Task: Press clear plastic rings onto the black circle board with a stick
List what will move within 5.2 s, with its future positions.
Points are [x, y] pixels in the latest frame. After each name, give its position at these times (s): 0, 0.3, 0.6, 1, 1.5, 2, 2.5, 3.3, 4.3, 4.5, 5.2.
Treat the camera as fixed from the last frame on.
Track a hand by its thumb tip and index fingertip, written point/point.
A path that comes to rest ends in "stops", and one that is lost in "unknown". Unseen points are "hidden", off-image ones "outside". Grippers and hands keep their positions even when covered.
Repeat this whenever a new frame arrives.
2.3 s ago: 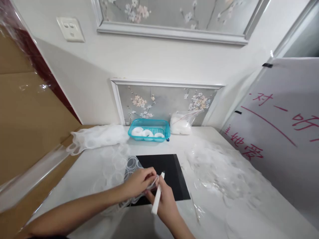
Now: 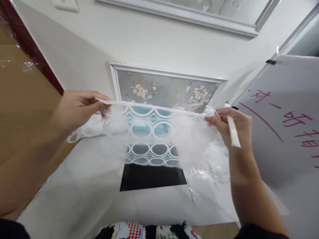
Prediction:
white stick tool: [232, 129] [187, 131] [175, 138] [168, 135] [167, 133] [176, 141] [182, 172] [178, 163] [148, 173] [147, 173] [173, 142]
sheer sheet with white ring pattern: [154, 135] [152, 163] [152, 165] [152, 165] [152, 165] [153, 164] [154, 164] [154, 164] [154, 163] [154, 162] [153, 166]
left hand: [110, 102]/[108, 104] [133, 125]/[129, 127] [135, 132]/[133, 133] [136, 129]/[136, 128] [139, 130]/[138, 129] [132, 141]/[130, 135] [127, 162]/[127, 154] [129, 168]/[127, 159] [126, 196]/[132, 190] [126, 195]/[132, 190] [128, 193]/[131, 192]
right hand: [204, 117]/[212, 119] [175, 131]/[178, 131] [170, 137]/[171, 137] [164, 133]/[165, 134] [165, 132]/[164, 132] [173, 139]/[177, 133] [180, 166]/[182, 168] [173, 159]/[176, 152] [136, 180]/[137, 182] [135, 182]/[134, 183] [158, 145]/[152, 142]

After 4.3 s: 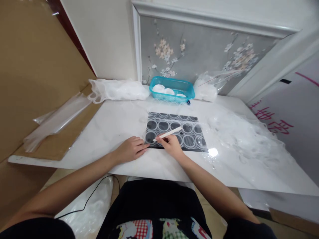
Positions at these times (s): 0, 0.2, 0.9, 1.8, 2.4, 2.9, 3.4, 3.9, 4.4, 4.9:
white stick tool: [167, 134] [167, 134] [202, 103] [182, 136] [213, 123] [197, 141] [181, 159] [214, 144] [208, 144] [237, 131]
left hand: [147, 149]/[151, 147] [147, 149]/[151, 146] [149, 147]/[150, 148] [161, 157]/[162, 154] [159, 157]/[162, 153] [172, 163]/[174, 153] [172, 162]/[174, 152] [183, 163]/[186, 154] [185, 160]/[186, 151] [185, 159]/[188, 151]
right hand: [156, 138]/[155, 141] [154, 140]/[153, 141] [183, 105]/[175, 103] [169, 141]/[166, 141] [191, 124]/[185, 123] [183, 144]/[180, 144] [180, 149]/[175, 150] [196, 145]/[193, 146] [196, 145]/[191, 147] [225, 128]/[216, 128]

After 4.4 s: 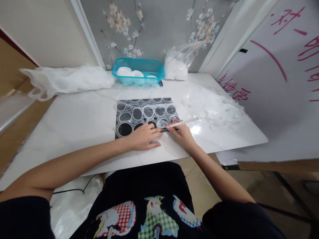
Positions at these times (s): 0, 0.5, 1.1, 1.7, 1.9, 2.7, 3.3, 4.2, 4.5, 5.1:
white stick tool: [179, 123] [201, 106] [193, 120] [185, 121] [225, 88] [134, 111] [127, 130] [152, 113] [146, 127] [161, 115]
sheer sheet with white ring pattern: [147, 112] [147, 112] [147, 112] [147, 113] [147, 112] [141, 113] [142, 113] stops
left hand: [160, 145]/[161, 136] [161, 144]/[162, 136] [172, 142]/[170, 136] [170, 143]/[171, 135] [167, 145]/[171, 138] [121, 137]/[123, 134] [121, 139]/[123, 133] [134, 142]/[135, 132] [135, 142]/[135, 132] [144, 139]/[144, 129]
right hand: [168, 128]/[165, 130] [191, 105]/[185, 107] [180, 126]/[177, 127] [189, 114]/[182, 114] [214, 95]/[211, 96] [124, 120]/[124, 122] [129, 119]/[124, 121] [140, 120]/[139, 122] [140, 125]/[136, 127] [152, 120]/[151, 122]

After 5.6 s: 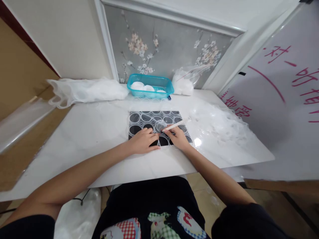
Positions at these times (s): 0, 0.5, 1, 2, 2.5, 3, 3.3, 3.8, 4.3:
white stick tool: [175, 125] [163, 131] [210, 115] [179, 125] [240, 110] [205, 121] [191, 124] [191, 127] [212, 113]
left hand: [160, 148]/[156, 141] [159, 149]/[157, 139] [158, 144]/[159, 138] [171, 144]/[169, 137] [169, 143]/[167, 136] [179, 142]/[177, 134] [179, 144]/[177, 136] [178, 144]/[179, 133] [172, 144]/[174, 135]
right hand: [165, 130]/[162, 131] [165, 126]/[159, 127] [202, 115]/[202, 116] [174, 127]/[172, 129] [218, 105]/[209, 103] [194, 121]/[189, 123] [185, 126]/[184, 132] [183, 129]/[180, 131] [207, 113]/[206, 112]

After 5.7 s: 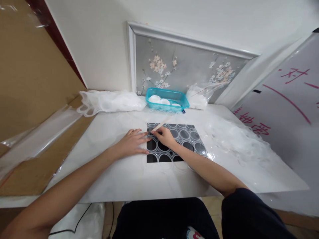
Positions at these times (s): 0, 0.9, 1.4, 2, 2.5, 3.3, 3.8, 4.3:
white stick tool: [158, 127] [157, 130] [176, 126] [176, 130] [188, 125] [187, 132] [195, 121] [207, 115]
left hand: [148, 153]/[151, 140] [150, 153]/[151, 142] [154, 151]/[154, 139] [158, 160]/[161, 144] [157, 162]/[160, 144] [156, 161]/[160, 146] [158, 157]/[158, 149] [160, 155]/[150, 153]
right hand: [151, 131]/[151, 133] [152, 137]/[149, 138] [166, 132]/[165, 134] [165, 135]/[163, 137] [179, 129]/[178, 130] [176, 136]/[173, 136] [186, 124]/[183, 126] [205, 113]/[201, 113]

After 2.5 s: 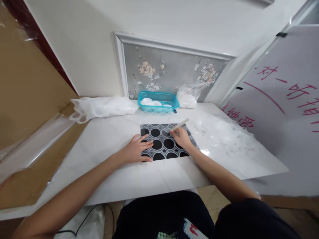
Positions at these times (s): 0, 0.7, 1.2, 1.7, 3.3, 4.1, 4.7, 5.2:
white stick tool: [179, 125] [179, 131] [185, 120] [196, 114] [210, 117] [184, 127] [183, 130] [194, 123]
left hand: [152, 162]/[154, 145] [151, 161]/[154, 147] [152, 157]/[152, 149] [154, 154]/[144, 154] [172, 156]/[166, 158] [176, 153]/[176, 139] stops
right hand: [171, 128]/[171, 130] [169, 136]/[166, 136] [177, 123]/[175, 126] [193, 112]/[190, 112] [198, 116]/[195, 117] [178, 132]/[177, 132] [177, 135]/[173, 136] [192, 122]/[191, 123]

